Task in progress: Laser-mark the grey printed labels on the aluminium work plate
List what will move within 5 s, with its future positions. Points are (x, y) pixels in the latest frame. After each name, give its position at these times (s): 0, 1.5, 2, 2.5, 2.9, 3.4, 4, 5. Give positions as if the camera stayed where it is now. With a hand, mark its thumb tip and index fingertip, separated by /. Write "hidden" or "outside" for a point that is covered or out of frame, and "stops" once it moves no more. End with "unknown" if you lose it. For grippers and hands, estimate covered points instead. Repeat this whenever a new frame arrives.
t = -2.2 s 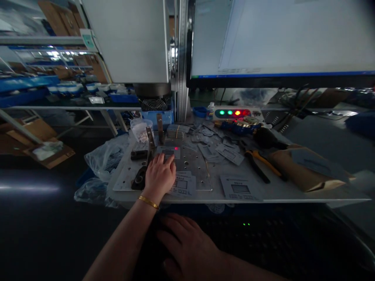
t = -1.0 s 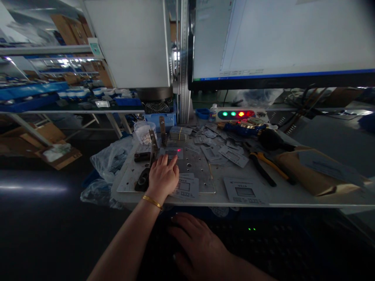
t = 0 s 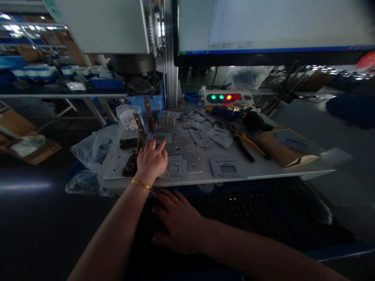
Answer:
grey printed label: (159, 138) (159, 138) (159, 138) (159, 138) (159, 138) (159, 149) (163, 159) hidden
small stack of grey printed labels: (174, 168) (174, 168) (174, 168) (174, 168) (174, 168) (174, 168) (167, 173) (172, 148)
left hand: (164, 149)/(165, 141) (163, 150)/(164, 141) (162, 150)/(164, 142) (162, 150)/(163, 141) (162, 149)/(163, 141) (160, 157)/(160, 155) (165, 177)/(162, 155) (164, 155)/(161, 142)
right hand: (149, 242)/(152, 211) (229, 172)/(227, 165) (229, 172)/(227, 165) (229, 172)/(227, 165) (229, 173)/(228, 165) (231, 173)/(228, 166) (173, 183)/(173, 164) (184, 161)/(179, 157)

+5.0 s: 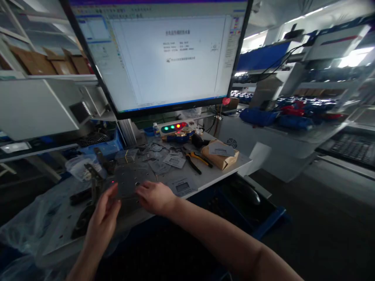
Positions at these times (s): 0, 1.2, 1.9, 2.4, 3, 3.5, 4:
small stack of grey printed labels: (127, 189) (202, 167) stops
grey printed label: (182, 187) (183, 186) (120, 185) (122, 182) stops
left hand: (118, 200)/(117, 187) (177, 193)/(182, 186) (123, 193)/(123, 189) (126, 193)/(123, 188) stops
right hand: (141, 198)/(137, 195) (192, 186)/(184, 183) (159, 244)/(149, 248) (146, 267)/(135, 266) outside/(109, 271) outside/(125, 266) (139, 272)/(128, 259)

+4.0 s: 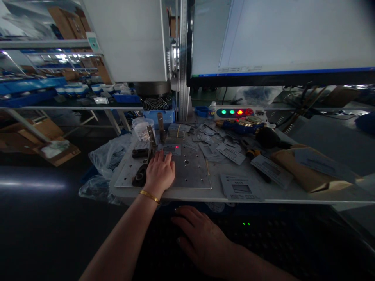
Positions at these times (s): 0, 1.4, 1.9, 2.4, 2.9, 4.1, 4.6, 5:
grey printed label: (169, 149) (169, 149) (169, 149) (169, 149) (169, 149) (171, 162) (176, 168) (179, 172)
grey printed label: (240, 188) (240, 188) (240, 188) (240, 188) (240, 188) (244, 173) (171, 154) (168, 152)
left hand: (172, 163)/(170, 155) (171, 162)/(170, 155) (171, 162)/(170, 155) (171, 162)/(170, 155) (171, 162)/(170, 155) (173, 173)/(173, 170) (171, 175)/(172, 166) (176, 162)/(177, 156)
right hand: (181, 243)/(170, 223) (181, 239)/(178, 222) (212, 201)/(203, 197) (249, 195)/(237, 183) (247, 195)/(235, 188) (253, 177)/(243, 169) (177, 167)/(168, 160) (212, 212)/(197, 207)

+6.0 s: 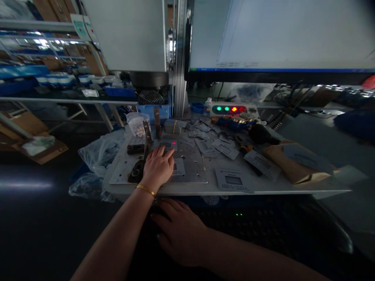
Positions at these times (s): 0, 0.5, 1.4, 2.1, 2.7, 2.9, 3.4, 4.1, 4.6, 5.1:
grey printed label: (166, 145) (166, 145) (166, 145) (166, 145) (166, 145) (166, 145) (166, 145) (166, 145) (166, 145) (170, 155)
right hand: (156, 239)/(151, 219) (175, 241)/(165, 219) (176, 274)/(165, 222) (153, 249)/(157, 221) (177, 235)/(172, 221) stops

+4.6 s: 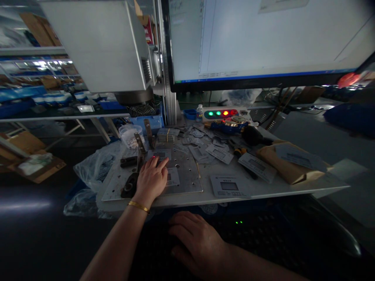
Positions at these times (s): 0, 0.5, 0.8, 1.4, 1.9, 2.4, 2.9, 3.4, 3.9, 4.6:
grey printed label: (159, 155) (164, 166) (168, 175) (170, 182) stops
grey printed label: (229, 186) (229, 186) (229, 186) (226, 184) (229, 165) (158, 162) (159, 160) (159, 156) stops
left hand: (165, 167)/(168, 159) (167, 169)/(168, 165) (172, 179)/(171, 162) (175, 185)/(183, 176) (168, 181)/(176, 169) (166, 175)/(167, 166) (169, 168)/(168, 160) (164, 164)/(165, 160) stops
right hand: (175, 250)/(168, 236) (174, 250)/(169, 236) (175, 246)/(169, 234) (238, 193)/(230, 184) (232, 168)/(225, 166) (174, 212)/(169, 210) (180, 249)/(171, 253) (180, 256)/(172, 259) (173, 251)/(166, 241) (160, 269)/(155, 241)

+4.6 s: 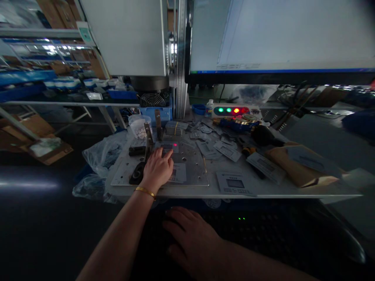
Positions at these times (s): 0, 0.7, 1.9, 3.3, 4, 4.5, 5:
right hand: (165, 251)/(160, 226) (171, 248)/(166, 227) (176, 261)/(167, 217) (226, 184)/(221, 181) (231, 180)/(226, 177) stops

